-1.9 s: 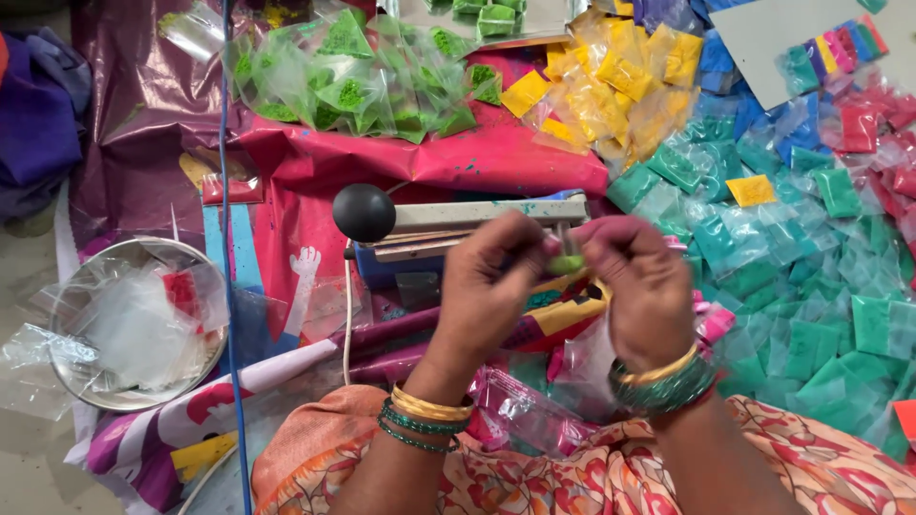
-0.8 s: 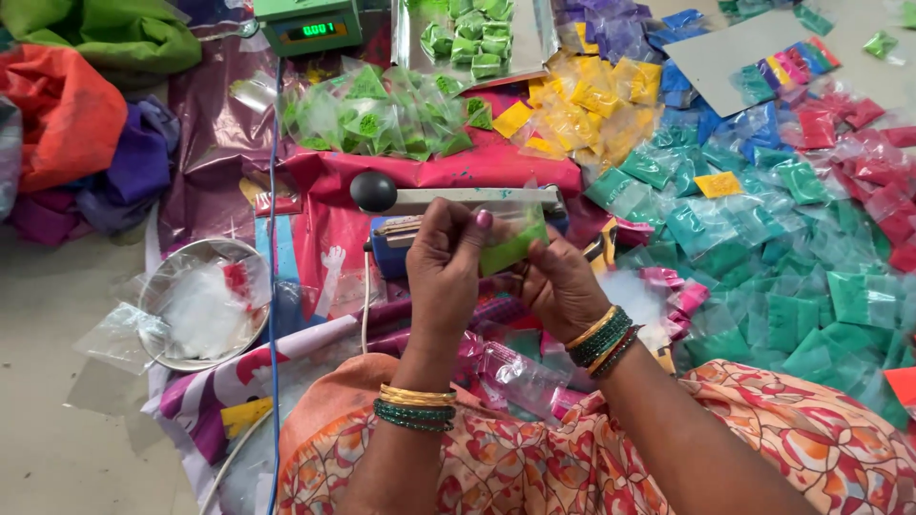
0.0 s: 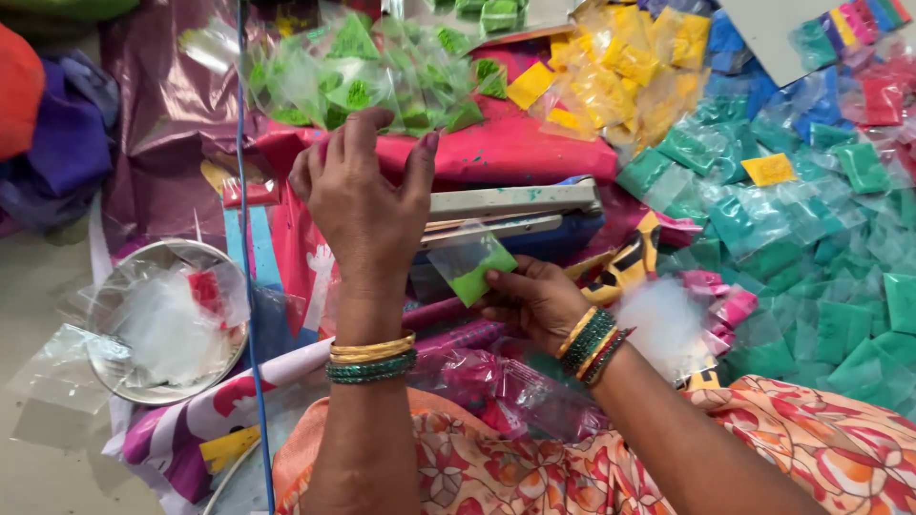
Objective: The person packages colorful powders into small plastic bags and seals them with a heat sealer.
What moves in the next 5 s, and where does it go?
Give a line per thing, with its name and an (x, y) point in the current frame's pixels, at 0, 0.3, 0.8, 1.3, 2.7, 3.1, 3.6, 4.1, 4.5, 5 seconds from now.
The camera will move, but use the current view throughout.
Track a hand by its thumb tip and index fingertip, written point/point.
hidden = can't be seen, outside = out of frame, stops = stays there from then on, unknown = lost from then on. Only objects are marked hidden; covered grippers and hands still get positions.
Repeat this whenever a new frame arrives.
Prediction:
green powder packet: (475, 266) (501, 254) (509, 243) (507, 242) (503, 250) (501, 241) (497, 253) (537, 261) (558, 251) (566, 210)
heat sealer lever with black knob: (479, 203) (487, 211) (489, 222) (494, 221) (487, 219) (482, 211) (474, 214) (497, 205) stops
left hand: (424, 139)/(383, 119) (429, 170)/(390, 141) (431, 170)/(385, 154) (401, 164)/(360, 153) (418, 162)/(356, 111) (389, 158)/(355, 123) (372, 158)/(344, 126) (446, 168)/(424, 134) (546, 244)/(540, 242) (543, 208)/(541, 211)
right hand: (493, 270)/(483, 265) (512, 259)/(503, 250) (520, 251)/(511, 239) (516, 249)/(508, 243) (530, 266)/(528, 269) (539, 242)/(530, 246) (534, 253)/(529, 242) (591, 265)/(588, 253) (593, 257)/(587, 239) (598, 228)/(591, 207)

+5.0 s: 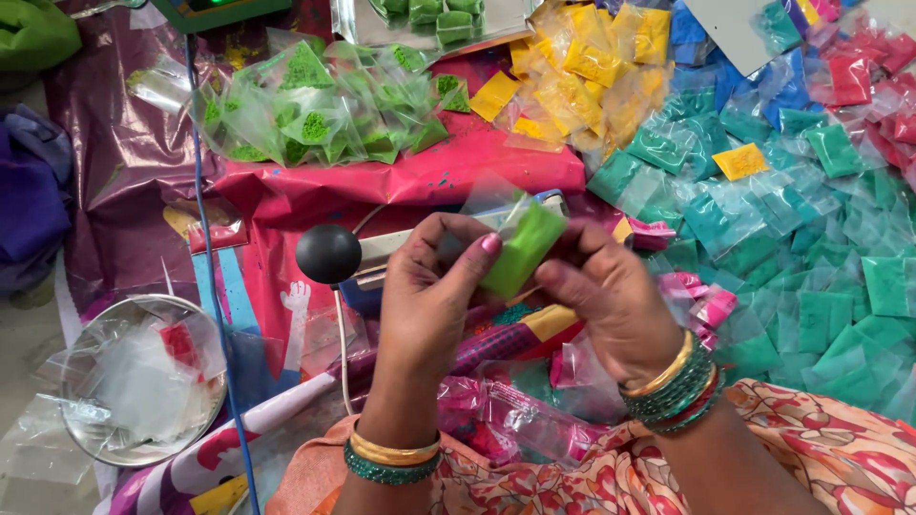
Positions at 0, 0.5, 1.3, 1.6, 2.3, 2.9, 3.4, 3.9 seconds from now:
green powder packet: (520, 240) (534, 254) (525, 266) (522, 260) (528, 241) outside outside hidden
left hand: (495, 240)/(493, 242) (506, 256)/(515, 265) (495, 246)/(517, 258) (492, 246)/(512, 254) (433, 215)/(461, 244) (546, 348)/(526, 301) outside/(438, 450) (229, 372)/(253, 354)
right hand: (556, 257)/(547, 234) (562, 256)/(547, 243) (563, 261)/(553, 257) (549, 265)/(544, 257) (560, 249)/(551, 247) outside outside unknown

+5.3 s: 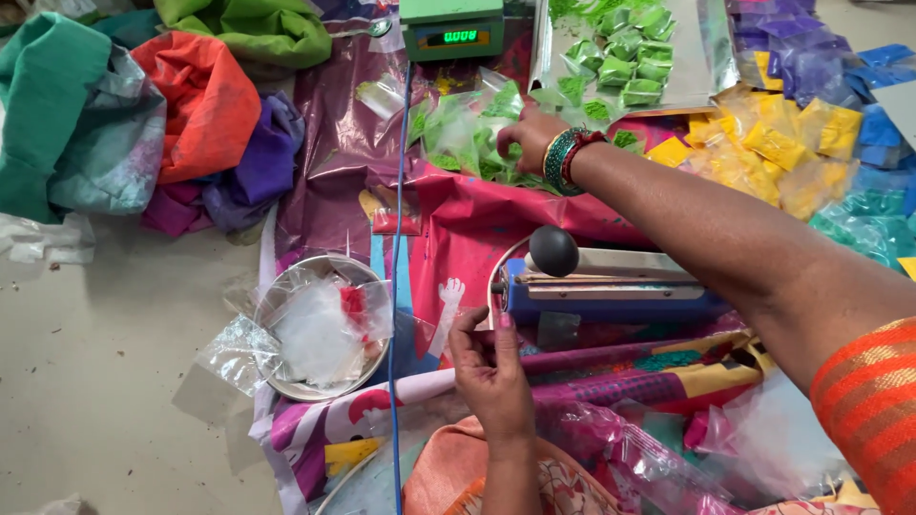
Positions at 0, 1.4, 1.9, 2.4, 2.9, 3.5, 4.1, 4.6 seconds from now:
green powder packet: hidden (671, 437) (664, 400) (672, 420) (670, 442) (672, 455) (676, 466) (665, 432)
left hand: (505, 320)/(488, 309) (649, 436)/(657, 419) (640, 413)/(628, 399) (638, 411)/(632, 409) (641, 411)/(636, 409) (661, 420)/(662, 416) (663, 414)/(663, 415) (653, 404)/(654, 401)
right hand: (519, 168)/(502, 147) (699, 444)/(693, 430) (709, 427)/(705, 386) (707, 457)/(716, 398) (724, 466)/(722, 441) (721, 492)/(714, 465) (722, 490)/(723, 472) (708, 436)/(703, 420)

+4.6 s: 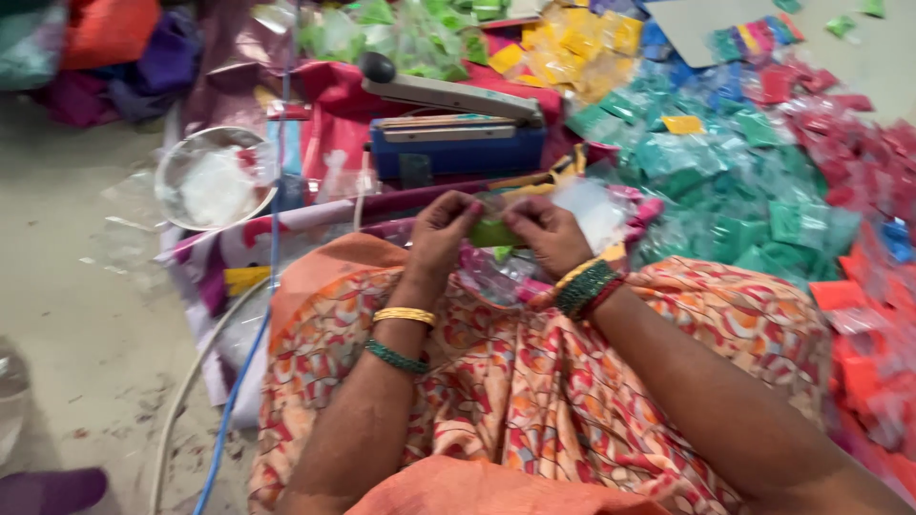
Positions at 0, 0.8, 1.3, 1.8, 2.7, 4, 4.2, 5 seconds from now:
green powder packet: (492, 226) (505, 270) (511, 259) (514, 254) (500, 231) (505, 229) (504, 217) (472, 174)
left hand: (482, 207)/(484, 206) (490, 247)/(497, 236) (492, 243)/(501, 214) (476, 231)/(480, 221) (490, 226)/(487, 223) (484, 216)/(476, 222) (482, 207)/(478, 212) (405, 103)/(391, 93)
right hand: (517, 219)/(515, 213) (506, 262)/(497, 260) (513, 252)/(508, 251) (516, 246)/(512, 246) (514, 220)/(508, 220) (527, 218)/(518, 214) (526, 208)/(519, 204) (489, 200)/(478, 200)

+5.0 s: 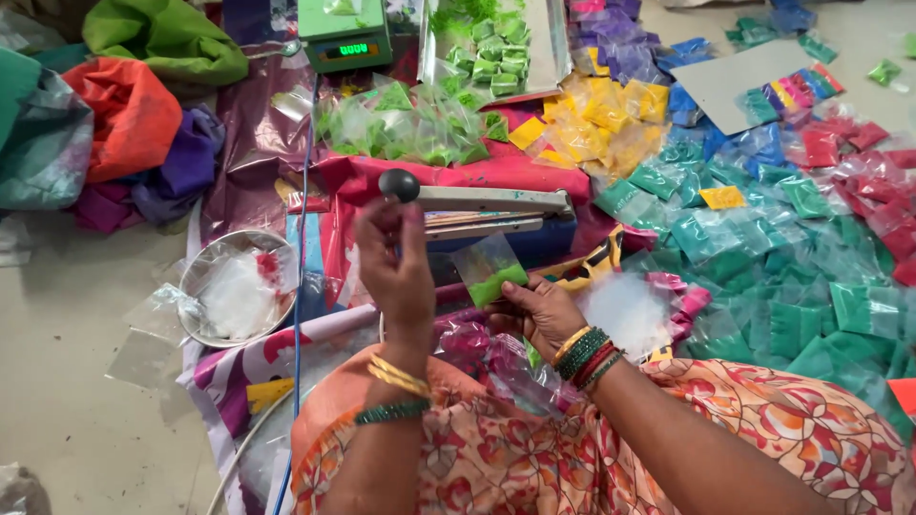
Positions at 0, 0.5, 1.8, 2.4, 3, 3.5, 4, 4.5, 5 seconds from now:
green powder packet: (491, 272) (479, 257) (507, 245) (505, 246) (505, 246) (505, 246) (503, 248) (504, 248) (510, 239)
heat sealer lever with black knob: (478, 197) (471, 205) (486, 228) (490, 228) (490, 229) (478, 190) stops
left hand: (417, 212)/(402, 202) (448, 150)/(417, 111) (447, 198)/(419, 172) (442, 200)/(418, 181) (451, 205)/(416, 185) (455, 249)/(433, 244) (488, 262)/(495, 272) (491, 262)/(496, 270) (495, 256)/(499, 258)
right hand: (509, 284)/(497, 283) (495, 273)/(488, 274) (518, 261)/(516, 260) (519, 283)/(523, 277) (523, 315)/(523, 295) (528, 309)/(531, 293) (537, 311)/(539, 300) (539, 310)/(537, 304) (540, 278)/(530, 274)

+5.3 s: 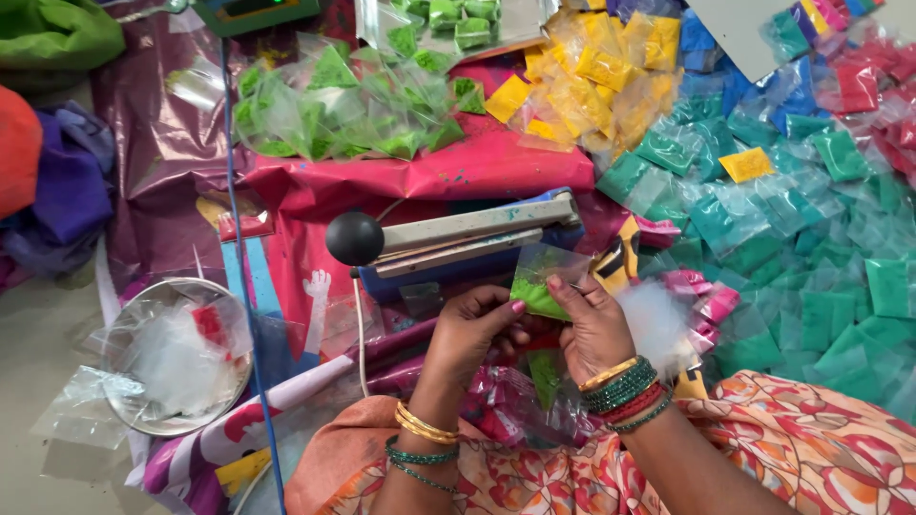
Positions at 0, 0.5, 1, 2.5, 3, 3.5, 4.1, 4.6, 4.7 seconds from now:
green powder packet: (545, 285) (529, 294) (530, 278) (541, 258) hidden hidden hidden hidden hidden
green powder packet: (544, 375) (544, 375) (544, 375) (544, 375) (544, 375) (554, 395) (604, 483) (614, 456) (607, 465)
left hand: (517, 305)/(522, 304) (512, 287)/(512, 285) (501, 279)/(502, 280) (488, 249)/(497, 263) (539, 329)/(547, 312) (536, 338)/(538, 328) (553, 417)/(567, 403) (560, 402)/(587, 393) (561, 389)/(580, 380)
right hand: (559, 284)/(554, 278) (553, 287)/(551, 283) (541, 294)/(530, 276) (566, 261)/(562, 244) unknown

